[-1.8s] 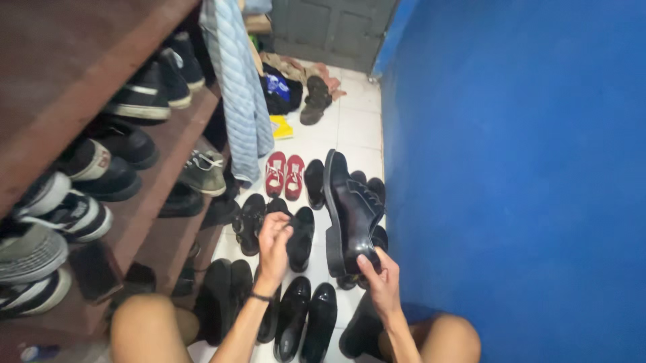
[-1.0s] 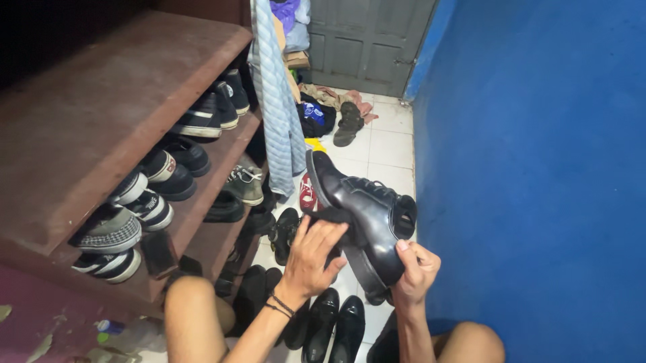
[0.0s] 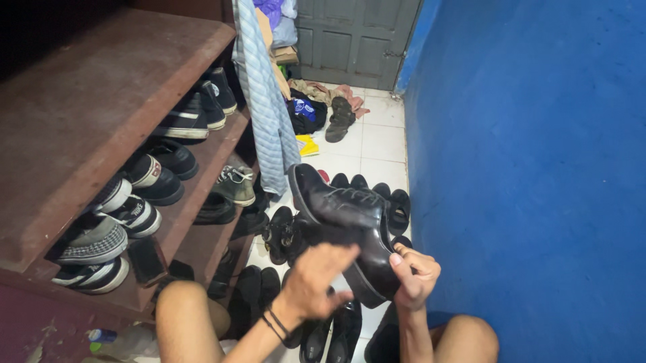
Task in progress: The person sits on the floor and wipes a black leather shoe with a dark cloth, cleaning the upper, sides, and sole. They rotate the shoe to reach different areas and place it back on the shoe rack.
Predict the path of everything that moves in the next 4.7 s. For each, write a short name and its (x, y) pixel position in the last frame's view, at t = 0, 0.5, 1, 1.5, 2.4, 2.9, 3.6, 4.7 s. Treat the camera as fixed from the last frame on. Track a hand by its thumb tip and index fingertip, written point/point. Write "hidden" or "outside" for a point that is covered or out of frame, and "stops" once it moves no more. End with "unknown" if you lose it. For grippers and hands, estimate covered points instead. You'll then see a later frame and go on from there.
black leather lace-up shoe: (346, 222) (347, 236) (347, 227) (343, 222) (353, 247) (350, 248) (339, 240) (349, 246)
dark cloth: (328, 242) (298, 200) (302, 201) (354, 263) (321, 232) (318, 239) (340, 231) (326, 215)
left hand: (352, 293)/(351, 246) (321, 239)/(312, 198) (327, 248)/(316, 201) (368, 331)/(371, 268) (323, 223)/(330, 190) (315, 239)/(320, 223) (366, 271)/(359, 252) (357, 278)/(349, 219)
right hand: (394, 258)/(406, 277) (389, 266)/(402, 281) (388, 264)/(401, 280) (392, 264)/(401, 280) (396, 265)/(409, 283) (394, 258)/(403, 280) (377, 254)/(380, 271) (391, 271)/(399, 285)

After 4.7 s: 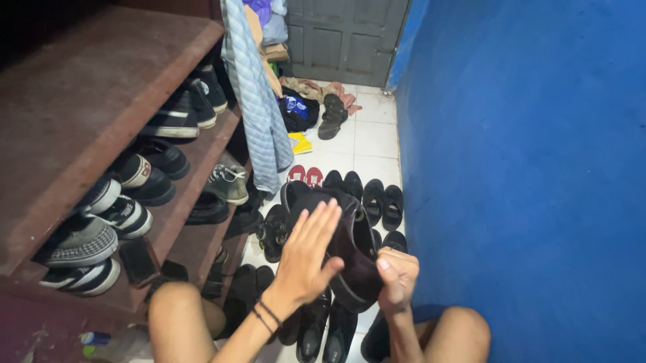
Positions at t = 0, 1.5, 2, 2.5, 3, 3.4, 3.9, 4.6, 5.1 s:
black leather lace-up shoe: (341, 240) (330, 240) (323, 230) (322, 223) (320, 223) (320, 223) (311, 225) (309, 226) (316, 230)
dark cloth: (318, 210) (289, 217) (281, 224) (302, 216) (303, 215) (272, 212) (242, 209) (283, 252) (287, 226)
left hand: (349, 270)/(340, 213) (325, 258)/(308, 206) (280, 257)/(297, 201) (325, 270)/(323, 220) (345, 267)/(315, 208) (309, 242)/(284, 196) (273, 245)/(260, 206) (298, 244)/(302, 228) (299, 246)/(296, 218)
right hand: (382, 263)/(391, 277) (389, 257)/(405, 268) (356, 271)/(383, 226) (355, 253)/(358, 214) (355, 249)/(359, 222) (358, 249)/(363, 225) (353, 251)/(376, 223) (347, 254)/(373, 231) (349, 252)/(364, 233)

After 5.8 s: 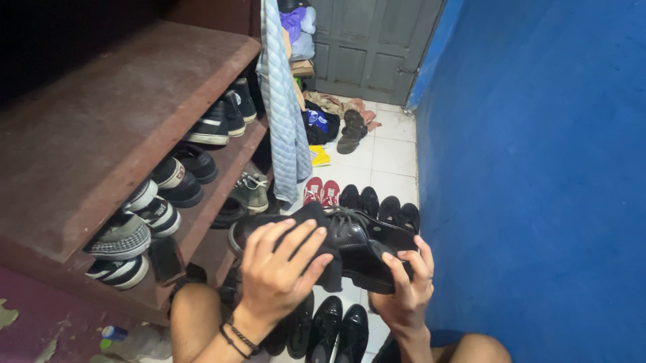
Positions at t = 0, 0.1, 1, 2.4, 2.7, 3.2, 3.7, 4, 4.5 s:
black leather lace-up shoe: (341, 247) (342, 245) (339, 248) (335, 245) (332, 246) (330, 244) (331, 239) (322, 237) (314, 239)
dark cloth: (315, 240) (318, 240) (303, 250) (281, 234) (275, 235) (273, 229) (316, 229) (349, 250) (353, 244)
left hand: (327, 255)/(319, 227) (329, 254)/(325, 226) (297, 254)/(300, 234) (309, 257)/(296, 222) (292, 215)/(291, 211) (293, 245)/(283, 211) (344, 270)/(329, 232) (372, 292)/(358, 247) (383, 300)/(370, 248)
right hand: (373, 270)/(387, 255) (372, 270)/(388, 254) (374, 269)/(385, 254) (370, 268)/(380, 251) (372, 268)/(376, 251) (368, 273)/(380, 246) (361, 274)/(381, 242) (359, 278)/(376, 241) (355, 277)/(381, 240)

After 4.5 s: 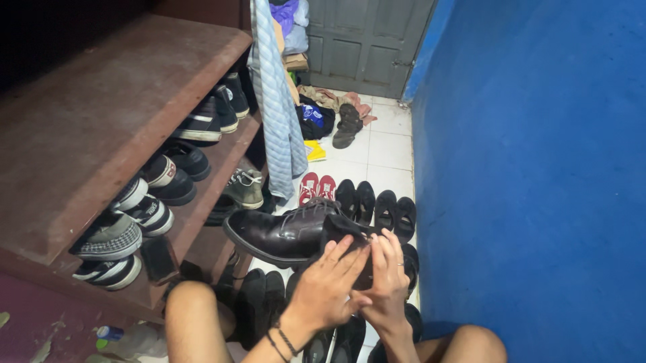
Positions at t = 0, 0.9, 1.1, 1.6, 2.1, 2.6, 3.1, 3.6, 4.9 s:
black leather lace-up shoe: (306, 235) (314, 231) (319, 233) (324, 237) (320, 239) (325, 248) (327, 249) (322, 252) (395, 250)
dark cloth: (345, 240) (318, 235) (304, 225) (279, 217) (269, 232) (277, 242) (284, 251) (277, 252) (359, 235)
left hand: (376, 296)/(362, 243) (363, 289)/(343, 237) (347, 276)/(331, 227) (321, 257)/(295, 213) (261, 225)/(251, 206) (298, 266)/(281, 221) (288, 292)/(293, 214) (280, 293)/(289, 215) (372, 286)/(356, 235)
right hand: (348, 272)/(373, 235) (350, 271)/(370, 240) (349, 270)/(379, 237) (352, 267)/(372, 242) (353, 269)/(381, 250) (377, 275)/(377, 256) (376, 267)/(372, 263) (374, 267)/(378, 266) (405, 288)/(395, 252)

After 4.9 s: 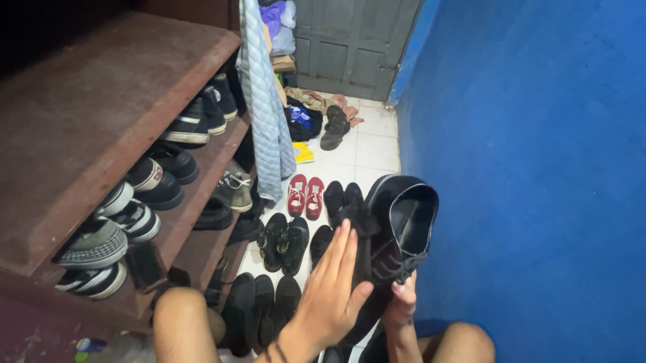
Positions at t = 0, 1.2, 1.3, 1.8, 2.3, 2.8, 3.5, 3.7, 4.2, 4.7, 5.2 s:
black leather lace-up shoe: (389, 247) (375, 250) (374, 250) (370, 251) (367, 256) (374, 252) (373, 258) (365, 260) (357, 258) (350, 261) (326, 227)
dark cloth: (355, 232) (362, 233) (372, 271) (363, 223) (355, 261) (361, 251) (354, 252) (338, 197) (325, 262) (313, 254) (296, 227)
left hand: (369, 282)/(352, 232) (384, 307)/(366, 233) (387, 347)/(370, 266) (381, 291)/(357, 217) (343, 257)/(335, 233) (368, 294)/(354, 247) (377, 298)/(362, 264) (348, 225)/(333, 190) (368, 310)/(330, 253) (353, 279)/(319, 241) (343, 261)/(302, 228)
right hand: (399, 284)/(388, 249) (402, 282)/(379, 260) (404, 283)/(378, 262) (398, 287)/(368, 262) (399, 288)/(371, 259) (405, 291)/(373, 266) (409, 295)/(384, 270) (398, 294)/(373, 268) (388, 272)/(358, 252) (379, 268)/(371, 238) (339, 306)/(359, 231)

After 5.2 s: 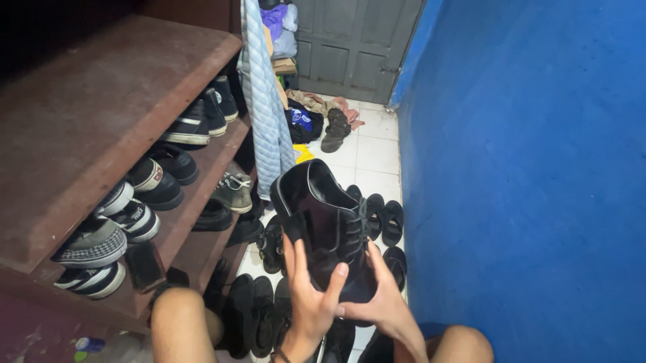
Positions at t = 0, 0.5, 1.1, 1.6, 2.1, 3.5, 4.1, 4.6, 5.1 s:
black leather lace-up shoe: (325, 232) (332, 240) (336, 236) (339, 224) (343, 223) (330, 236) (328, 230) (336, 228) (335, 226)
dark cloth: (295, 232) (296, 199) (288, 178) (309, 235) (347, 273) (290, 190) (314, 220) (333, 253) (330, 255)
left hand: (341, 266)/(301, 232) (331, 242)/(300, 207) (320, 211)/(282, 173) (355, 258)/(314, 222) (378, 326)/(343, 274) (323, 226)/(284, 184) (341, 258)/(300, 211) (363, 303)/(315, 236) (306, 229)/(292, 211)
right hand: (337, 311)/(358, 236) (339, 312)/(359, 238) (348, 308)/(359, 235) (361, 306)/(367, 232) (364, 307)/(369, 234) (336, 309)/(355, 236) (340, 304)/(360, 233) (349, 303)/(368, 235) (349, 306)/(359, 231)

